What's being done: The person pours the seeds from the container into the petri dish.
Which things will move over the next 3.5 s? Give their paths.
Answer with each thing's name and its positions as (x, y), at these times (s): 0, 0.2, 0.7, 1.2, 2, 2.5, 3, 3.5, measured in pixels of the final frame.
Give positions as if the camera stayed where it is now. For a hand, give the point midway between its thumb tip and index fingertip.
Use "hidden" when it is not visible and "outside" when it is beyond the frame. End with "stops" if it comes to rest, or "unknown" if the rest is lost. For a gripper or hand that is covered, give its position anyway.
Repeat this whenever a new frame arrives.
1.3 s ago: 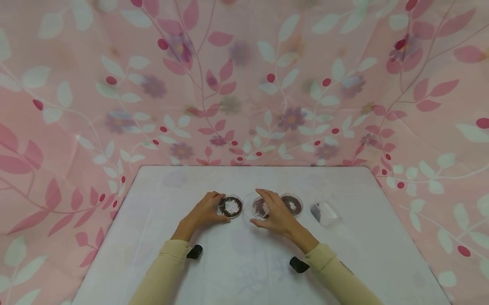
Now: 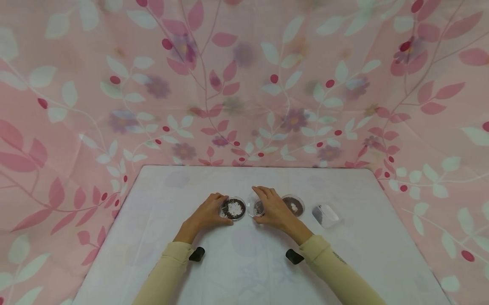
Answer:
clear round petri dish lid: (258, 205) (258, 205) (253, 204) (244, 204) (234, 206) (232, 208) stops
right hand: (251, 203) (250, 203) (247, 202) (240, 202) (228, 206) (225, 208) (222, 211) (222, 212)

